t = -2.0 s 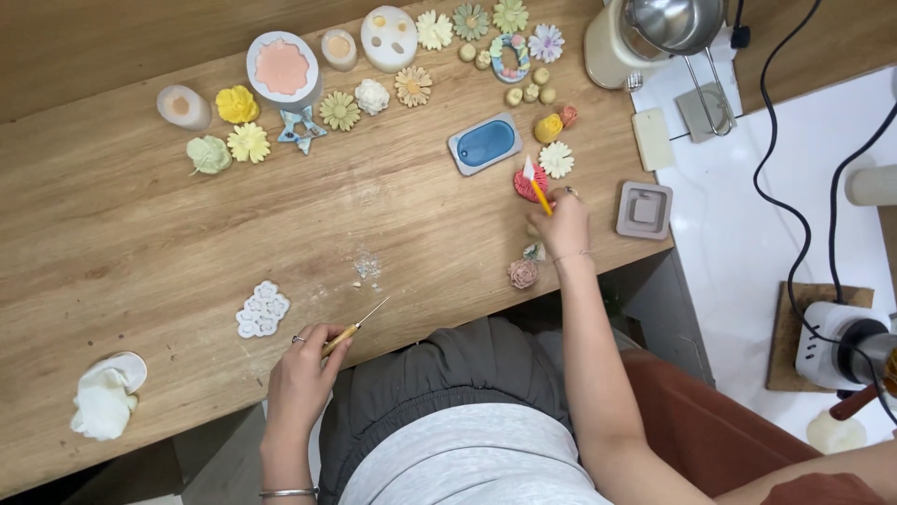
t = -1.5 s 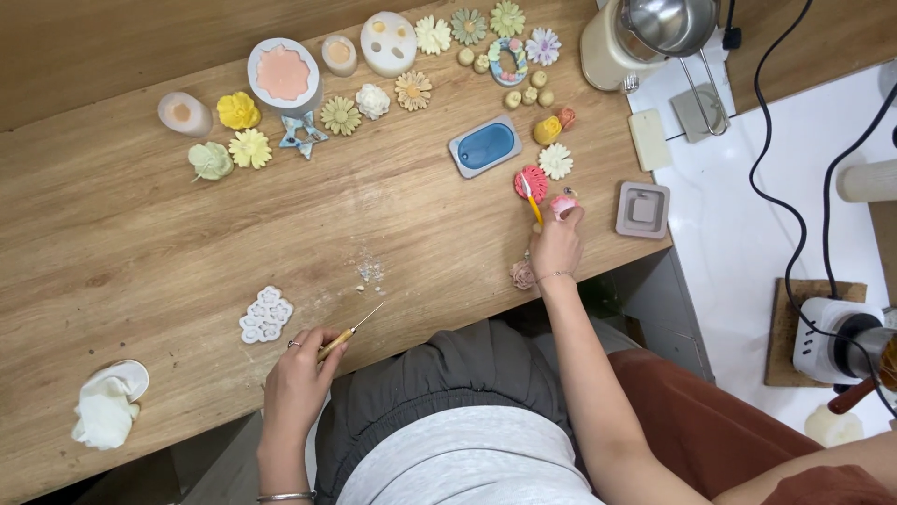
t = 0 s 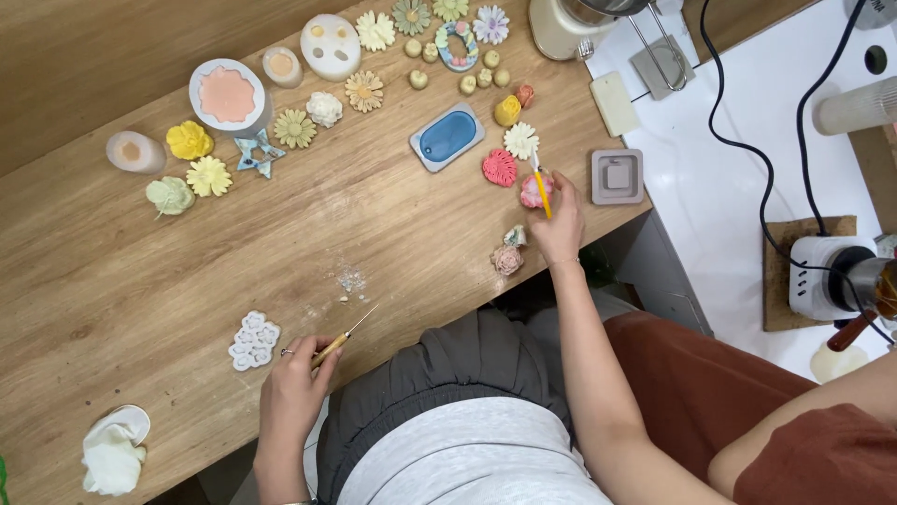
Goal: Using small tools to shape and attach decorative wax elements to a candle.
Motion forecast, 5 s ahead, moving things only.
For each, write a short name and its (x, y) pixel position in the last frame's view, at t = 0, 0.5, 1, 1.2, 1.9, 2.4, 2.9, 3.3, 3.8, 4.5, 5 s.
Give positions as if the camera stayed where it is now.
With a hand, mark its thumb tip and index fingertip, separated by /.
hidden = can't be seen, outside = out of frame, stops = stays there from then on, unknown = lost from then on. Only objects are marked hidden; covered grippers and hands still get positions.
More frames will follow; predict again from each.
yellow sculpting tool with white tips: (542, 194) (561, 179) (453, 180) (441, 189) (434, 192) (432, 251) (420, 300) (406, 310) (402, 312) stops
wooden-handled needle tool: (339, 341) (324, 352) (286, 290) (275, 285) (256, 277) stops
pink and white wax flower: (535, 191) (541, 176) (433, 188) (419, 199) (336, 270) (341, 274) (334, 281) stops
left hand: (335, 351)/(327, 347) (320, 362)/(312, 357) (295, 296)/(285, 295) (278, 292)/(265, 287) (286, 258)/(332, 230) (292, 269)/(331, 234) (287, 272)/(329, 239) stops
right hand: (538, 208)/(557, 174) (522, 187)/(577, 156) (424, 211)/(454, 147) (414, 225)/(440, 150) (417, 199)/(436, 131) (451, 210)/(397, 218) (366, 279)/(363, 271) (354, 286)/(354, 280) (350, 289)/(350, 280) stops

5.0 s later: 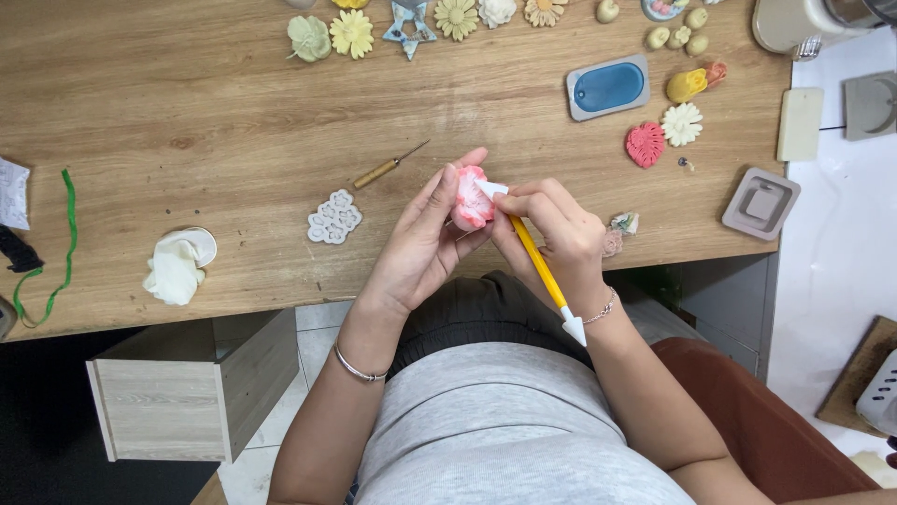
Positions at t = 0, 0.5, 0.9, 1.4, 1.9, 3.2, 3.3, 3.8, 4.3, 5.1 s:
yellow sculpting tool with white tips: (537, 260) (535, 257) (535, 256) (535, 258) (534, 260) (533, 261) (530, 260) (528, 260) (533, 261) (543, 217)
pink and white wax flower: (472, 198) (471, 197) (472, 196) (472, 198) (470, 197) (467, 198) (466, 199) (469, 197) (473, 199) (459, 228)
left hand: (441, 173)/(482, 156) (441, 171)/(482, 154) (440, 172)/(481, 155) (440, 172)/(481, 155) (442, 172)/(481, 154) (438, 173)/(477, 155) (438, 173)/(476, 154) (443, 176)/(476, 152) (444, 176)/(479, 153) (442, 198)/(466, 205)
right hand: (496, 212)/(503, 201) (496, 211)/(504, 198) (497, 210)/(506, 197) (497, 210)/(505, 198) (495, 209)/(505, 198) (496, 210)/(508, 200) (492, 212)/(502, 201) (492, 211)/(502, 200) (495, 210)/(503, 197) (479, 216)/(476, 207)

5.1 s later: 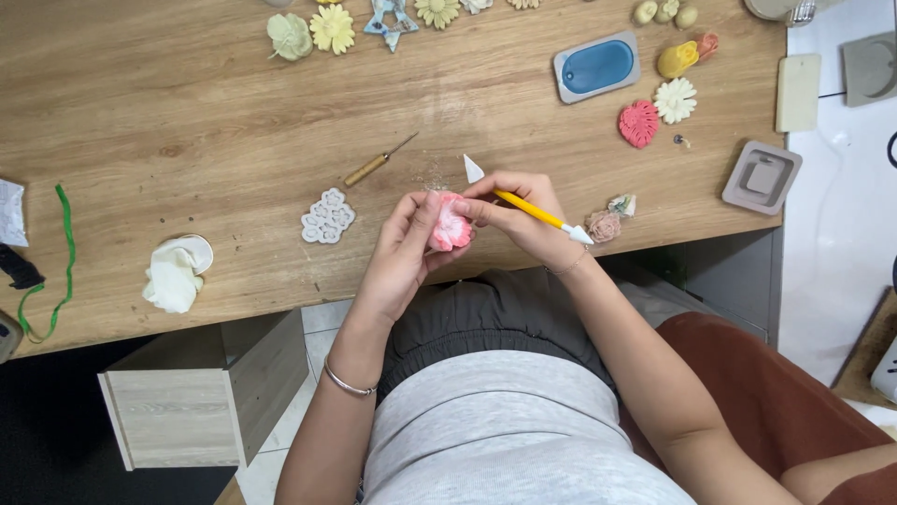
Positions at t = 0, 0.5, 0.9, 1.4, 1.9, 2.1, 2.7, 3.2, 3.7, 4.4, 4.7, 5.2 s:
yellow sculpting tool with white tips: (527, 208) (512, 210) (533, 163) (547, 22) outside (563, 15) (635, 151) (678, 128) (730, 15) (694, 99) (696, 117) outside
pink and white wax flower: (448, 222) (442, 216) (497, 148) (532, 22) outside outside stops
red heart-shaped wax piece: (638, 123) (638, 123) (638, 123) (638, 123) (638, 123) (638, 123) (638, 132) (690, 100) outside (728, 3) stops
white wax daisy: (674, 100) (674, 100) (674, 100) (674, 100) (674, 100) (674, 100) (674, 100) (674, 100) (674, 100) (687, 77) (703, 92) (712, 23)
left hand: (423, 195)/(449, 200) (415, 202)/(429, 202) (408, 203)/(432, 189) (368, 271)/(378, 263) (372, 272)/(384, 265) (384, 264)/(387, 255) (418, 249)/(404, 219) (425, 248)/(409, 224) (437, 253)/(419, 230) (447, 250)/(434, 228) (440, 253)/(427, 231) (436, 260)/(423, 241)
right hand: (463, 210)/(460, 201) (468, 213)/(481, 184) (486, 174)/(508, 121) (520, 32)/outside outside outside (604, 141)/(652, 134) (649, 116)/(694, 109) (703, 0)/outside (675, 79)/(715, 83) (663, 108)/(708, 101) outside

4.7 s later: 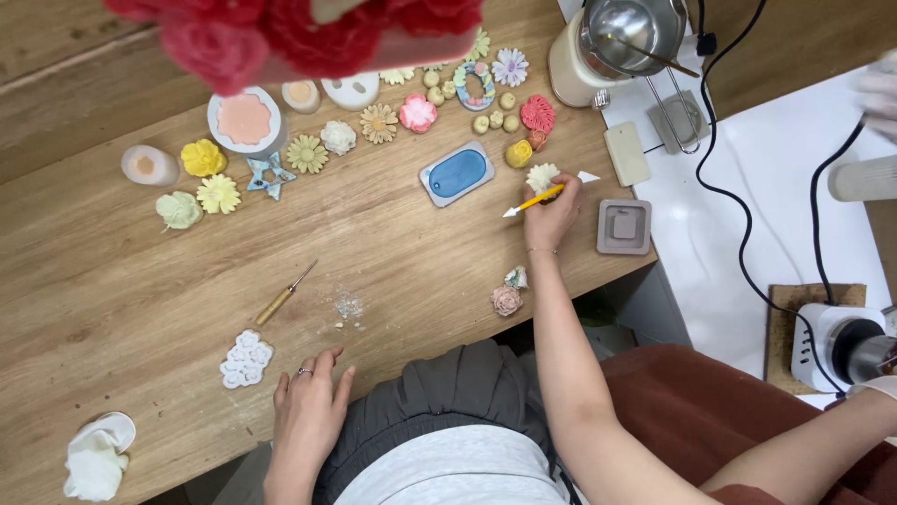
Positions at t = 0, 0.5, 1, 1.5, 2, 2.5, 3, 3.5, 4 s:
yellow sculpting tool with white tips: (548, 194) (491, 97) (536, 161) (576, 218) (593, 264) (596, 296) (634, 315) (636, 259) (589, 233)
white wax daisy: (542, 178) (535, 129) (527, 76) (519, 18) stops
small metal wick tab: (534, 214) (534, 214) (534, 214) (534, 214) (534, 214) (534, 214) (531, 209) (467, 243) (461, 269)
left hand: (348, 368)/(335, 348) (349, 373)/(335, 356) (352, 411)/(330, 394) (354, 366)/(340, 350) (348, 368)/(335, 349) (503, 265)/(501, 236) (543, 219)/(542, 211) (483, 251)/(474, 247) (442, 298)/(431, 273)
right hand: (523, 189)/(553, 180) (476, 100)/(494, 67) (484, 52)/(497, 39) (560, 203)/(562, 200) (571, 273)/(593, 225) (579, 279)/(575, 271) (601, 314)/(600, 287) (598, 259)/(604, 238) (574, 245)/(599, 231)

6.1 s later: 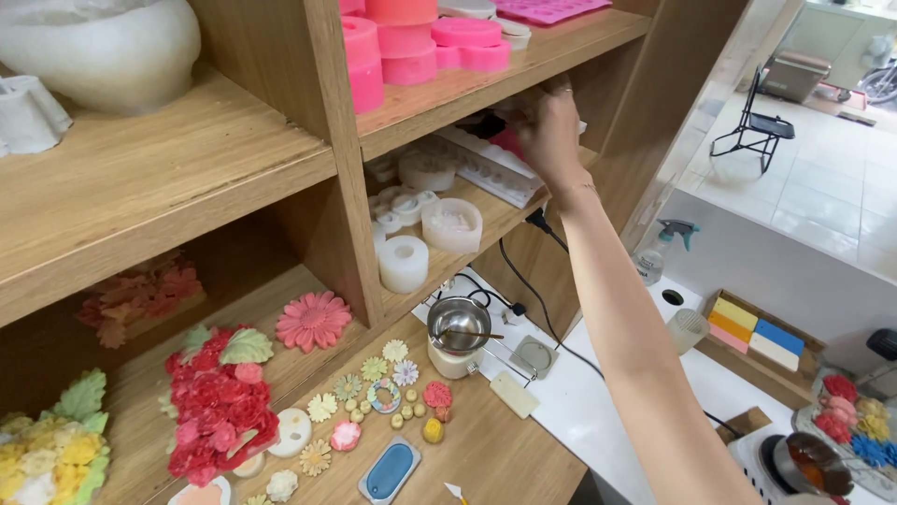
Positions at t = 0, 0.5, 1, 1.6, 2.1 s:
right hand: (509, 113)/(511, 95) (514, 101)/(517, 102) (643, 310)/(637, 306) (522, 326)/(531, 310) (508, 308)/(486, 276)

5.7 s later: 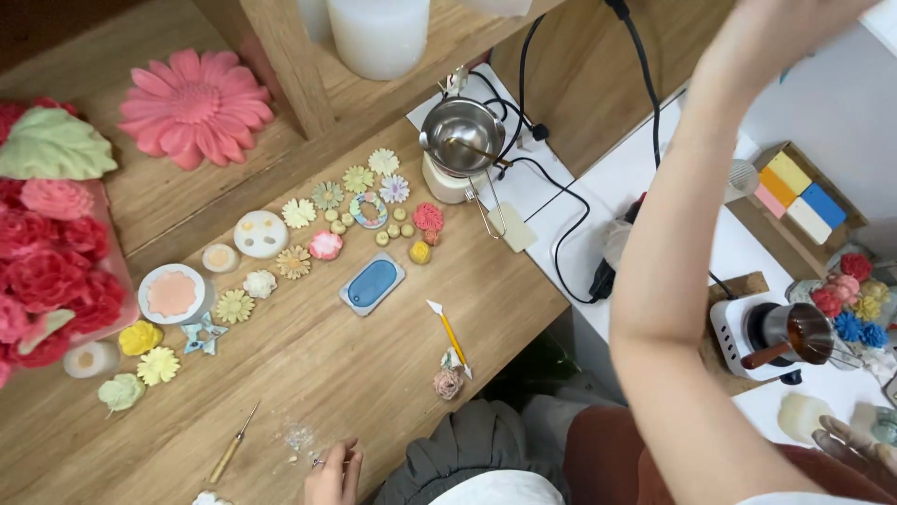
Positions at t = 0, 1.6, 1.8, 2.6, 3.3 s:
yellow sculpting tool with white tips: (451, 337) (451, 337) (451, 337) (451, 337) (500, 283)
cream rectangular wax tablet: (512, 227) (633, 275) hidden hidden hidden
left hand: (356, 459)/(352, 445) (334, 464)/(331, 447) (337, 440)/(334, 423) (370, 457)/(360, 459) (374, 452)/(369, 409)

